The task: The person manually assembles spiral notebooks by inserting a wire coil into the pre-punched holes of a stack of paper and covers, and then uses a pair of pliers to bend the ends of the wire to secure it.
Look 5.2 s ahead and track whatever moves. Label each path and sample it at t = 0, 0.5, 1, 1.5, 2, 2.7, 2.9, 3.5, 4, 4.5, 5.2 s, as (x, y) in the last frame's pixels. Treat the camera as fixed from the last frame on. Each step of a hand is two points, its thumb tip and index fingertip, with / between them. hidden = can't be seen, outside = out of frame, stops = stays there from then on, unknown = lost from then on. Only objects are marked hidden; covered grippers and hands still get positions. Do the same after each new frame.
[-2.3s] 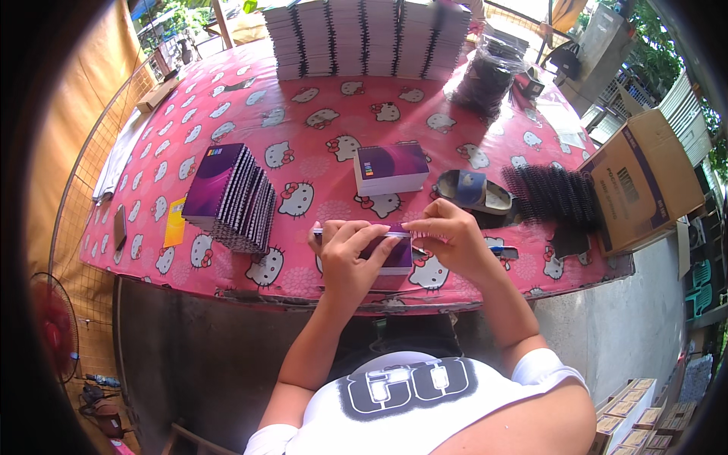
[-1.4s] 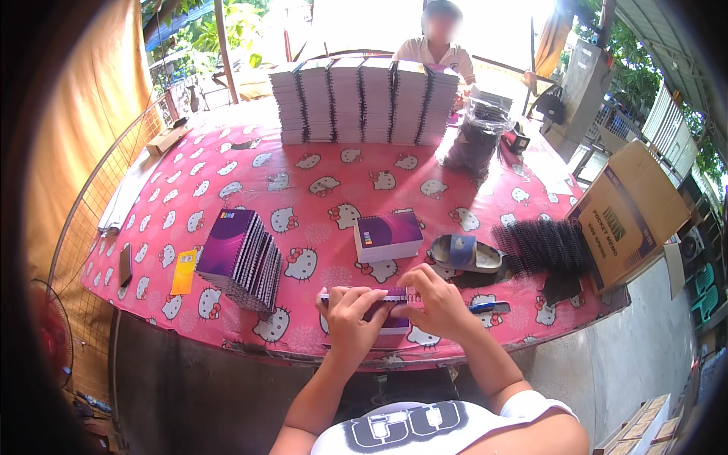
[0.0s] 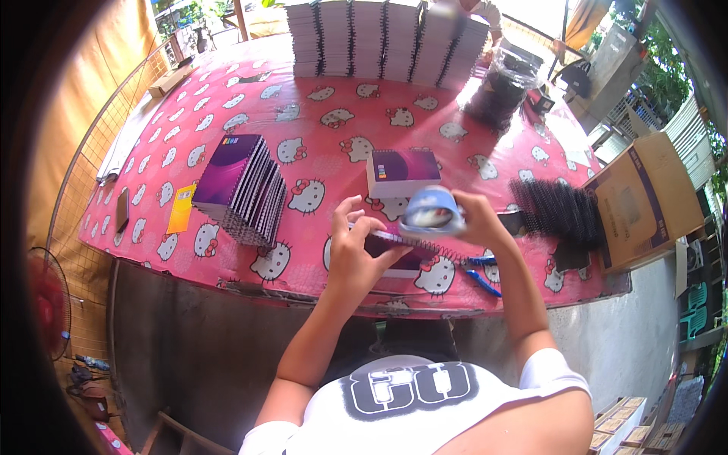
blue slide sandal: (432, 214) (408, 196) (478, 185) stops
blue-handled pliers: (479, 272) (479, 272) (479, 272) (440, 270) (421, 273) (467, 261) stops
purple notebook: (396, 243) (392, 247) (396, 242) (383, 237) (365, 212) (227, 163) stops
purple notebook: hidden hidden hidden hidden hidden (389, 246) (389, 246) (384, 242) (384, 243) (376, 255) (378, 233)
black spiral wire coil: (423, 245) (411, 236) (399, 228) (397, 239) (372, 205) hidden hidden hidden hidden hidden hidden
left hand: (403, 247)/(380, 229) (372, 229)/(357, 211) (377, 235)/(365, 220) (390, 262)/(380, 256) (358, 232)/(339, 239) (187, 207)/(170, 192) (268, 256)/(268, 228) (304, 247)/(305, 231) (307, 242)/(308, 227) (364, 231)/(351, 211) (405, 244)/(402, 225)
right hand: (441, 227)/(438, 201) (418, 213)/(412, 188) (482, 215)/(498, 198) (440, 290)/(447, 257) (430, 282)/(427, 263) (351, 269)/(341, 260) (356, 268)/(344, 260) (361, 274)/(351, 264) (363, 265)/(349, 255) (370, 266)/(366, 250) (399, 252)/(403, 234)

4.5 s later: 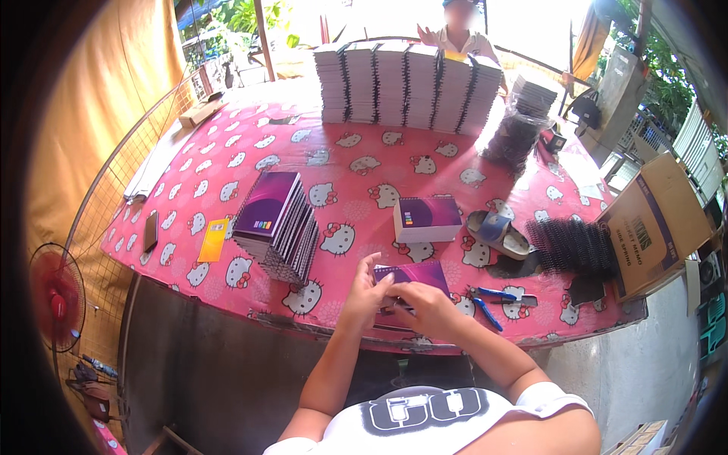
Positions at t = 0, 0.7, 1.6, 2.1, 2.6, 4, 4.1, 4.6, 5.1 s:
blue slide sandal: (498, 233) (498, 233) (498, 233) (498, 233) (498, 233) (498, 238) (457, 247) (429, 237) (492, 202)
purple notebook: (404, 295) (405, 274) (408, 274) (405, 275) (402, 274) (415, 278) stops
black spiral wire coil: hidden hidden (553, 229) (464, 277) (454, 273) (464, 280) (459, 279) (431, 272) (417, 265)
left hand: (392, 273)/(380, 254) (430, 285)/(428, 267) (428, 274)/(426, 258) (426, 279)/(422, 266) (426, 280)/(423, 267) (428, 280)/(416, 267) (429, 278)/(417, 264) (396, 267)/(378, 243) (386, 273)/(381, 258)
right hand: (398, 305)/(395, 290) (424, 293)/(428, 275) (548, 228)/(548, 220) (447, 283)/(447, 272) (435, 279)/(445, 267) (474, 260)/(471, 239) (469, 263)/(459, 237) (445, 248)/(444, 230) (493, 228)/(503, 215)

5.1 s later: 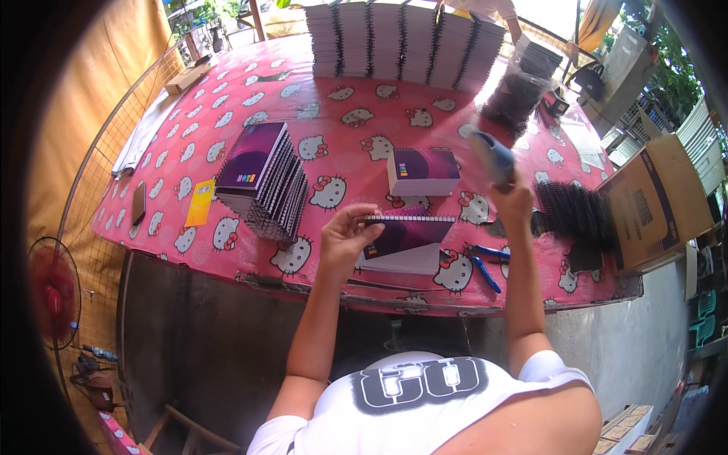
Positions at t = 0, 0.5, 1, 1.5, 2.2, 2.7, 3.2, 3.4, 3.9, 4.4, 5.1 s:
blue slide sandal: (491, 157) (486, 187) stops
blue-handled pliers: (483, 262) (476, 258) (433, 284) (522, 255) stops
purple notebook: (407, 234) (398, 231) (402, 235) (365, 220) (250, 159) stops
purple notebook: hidden hidden hidden (400, 251) (400, 251) (398, 244) (392, 242) (392, 227) (394, 235) (403, 232) (405, 230)
black spiral wire coil: (411, 218) (416, 235) (419, 236) (367, 229) (225, 161) (225, 161) hidden hidden hidden hidden hidden
left hand: (378, 227)/(373, 211) (414, 258)/(406, 252) (407, 262)/(405, 259) (368, 227)/(354, 204) (167, 228)/(172, 212) (298, 253)/(293, 230) (330, 235)/(329, 218) (359, 213)/(357, 213) (370, 227)/(367, 230) (374, 232)/(371, 205) (422, 233)/(418, 226)
right hand: (491, 184)/(502, 172) (469, 272)/(477, 248) (445, 289)/(441, 271) (388, 215)/(361, 200) (350, 247)/(327, 202) (376, 260)/(365, 255) (384, 241)/(374, 236) (396, 245)/(388, 238) (404, 230)/(397, 223) (436, 227)/(445, 200) (522, 184)/(530, 178)

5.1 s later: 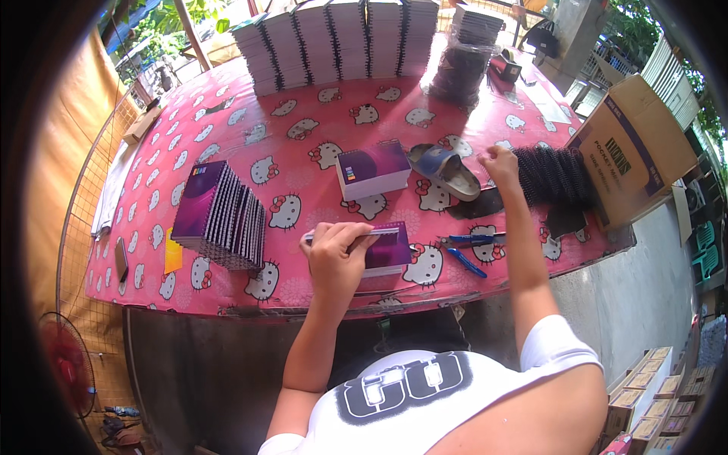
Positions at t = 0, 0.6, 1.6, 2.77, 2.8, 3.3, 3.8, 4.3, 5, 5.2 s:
blue slide sandal: (444, 171) (444, 171) (444, 171) (474, 195) (443, 204) (411, 190) (414, 191) (432, 141) (430, 167) (430, 167)
blue-handled pliers: (462, 250) (462, 250) (462, 250) (462, 250) (462, 250) (462, 250) (462, 250) (462, 250) (398, 274) (387, 291)
purple notebook: (355, 238) (361, 237) (365, 237) (383, 237) (378, 237) (385, 237) (383, 240) (382, 237) (359, 238) (353, 239)
black spiral wire coil: (491, 159) (420, 227) (419, 225) (442, 236) (433, 235) (415, 225) (397, 226) (379, 225) (375, 238) (366, 237)
left hand: (375, 236)/(369, 230) (385, 237)/(375, 226) (383, 239)/(382, 219) (394, 240)/(382, 231) (394, 239)/(382, 229) (383, 232)/(365, 216) (355, 233)/(346, 209) (360, 236)/(352, 223) (375, 265)/(370, 259) (366, 266)/(361, 263)
right hand: (480, 158)/(488, 150) (415, 229)/(411, 218) (400, 222)/(403, 217) (444, 197)/(444, 173) (444, 206)/(440, 180) (431, 211)/(422, 189) (407, 209)/(399, 189) (440, 177)/(448, 159) (405, 289)/(406, 260) (406, 278)/(393, 289)

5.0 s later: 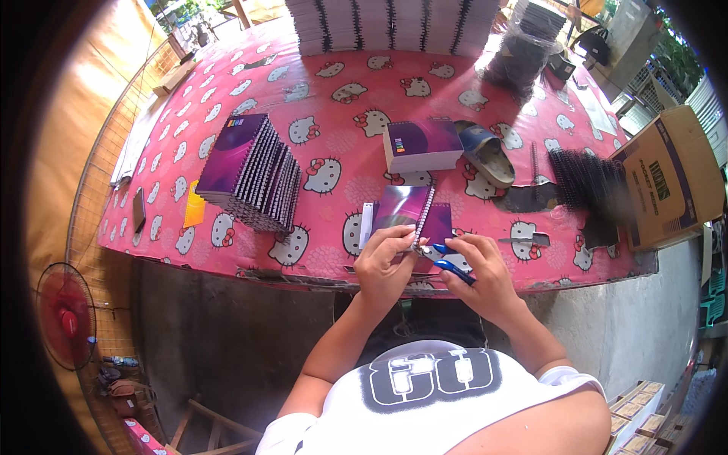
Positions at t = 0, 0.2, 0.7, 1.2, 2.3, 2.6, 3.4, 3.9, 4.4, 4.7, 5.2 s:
blue-handled pliers: (447, 259) (431, 275) (510, 241) stops
purple notebook: (403, 213) (397, 213) (226, 154) stops
purple notebook: hidden hidden (403, 228) (418, 223) (408, 188) (407, 217) (399, 218) (395, 222) stops
black spiral wire coil: (423, 216) (416, 214) (206, 152) (190, 166) hidden hidden hidden hidden hidden hidden hidden
black spiral wire coil: (535, 163) (535, 163) (535, 163) (535, 163) (535, 163) (535, 163) (539, 161) (440, 210) (446, 212) stops
left hand: (416, 244)/(413, 237) (409, 244)/(405, 241) (188, 169)/(191, 176) (208, 239)/(195, 217) (347, 206)/(364, 210) (371, 220)/(366, 199) (420, 218)/(414, 210) (413, 223)/(408, 212) stops
right hand: (444, 275)/(450, 244) (448, 263)/(431, 272) (445, 243)/(450, 217) (374, 251)/(366, 243) (410, 197)/(402, 182) (432, 220)/(436, 192) (540, 149)/(546, 147) (453, 220)/(453, 203) (441, 215)/(440, 205) (431, 223)/(438, 209) (428, 221)/(435, 213)

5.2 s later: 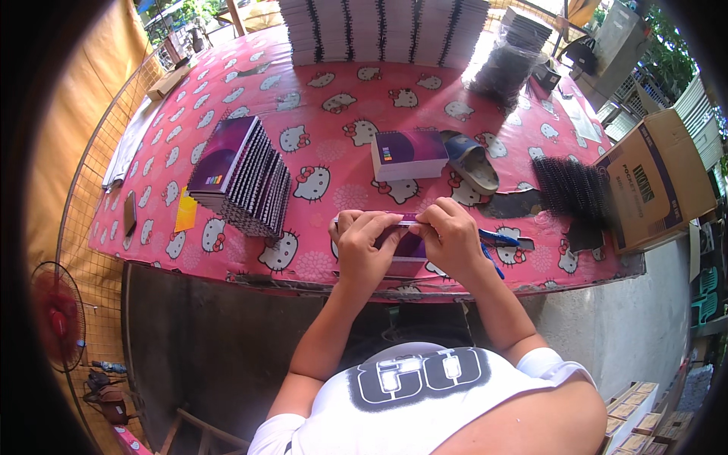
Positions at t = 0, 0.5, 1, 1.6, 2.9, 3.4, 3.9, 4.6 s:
blue slide sandal: (470, 162) (477, 147) (495, 194) (409, 181) (477, 168) stops
blue-handled pliers: (496, 243) (496, 243) (496, 243) (496, 243) (422, 267) (473, 238) (484, 234) (484, 234)
purple notebook: (384, 229) (402, 234) (410, 240) (399, 237) (385, 225) (370, 219) (216, 155) (198, 168)
black spiral wire coil: (430, 220) (446, 236) (443, 233) (407, 223) (402, 226) (379, 209) (193, 157) (180, 170)
left hand: (401, 231)/(398, 219) (421, 236)/(409, 221) (413, 228)/(395, 209) (366, 215)/(362, 197) (396, 251)/(388, 242) (381, 225)/(368, 217) (158, 196)/(171, 173) (188, 316)/(186, 277)
right hand: (416, 226)/(422, 218) (485, 173)/(490, 159) (456, 203)/(450, 186) (428, 200)/(421, 177) (419, 279)/(420, 249) (466, 247)/(474, 220) (244, 125)/(256, 101) (367, 256)/(348, 243)

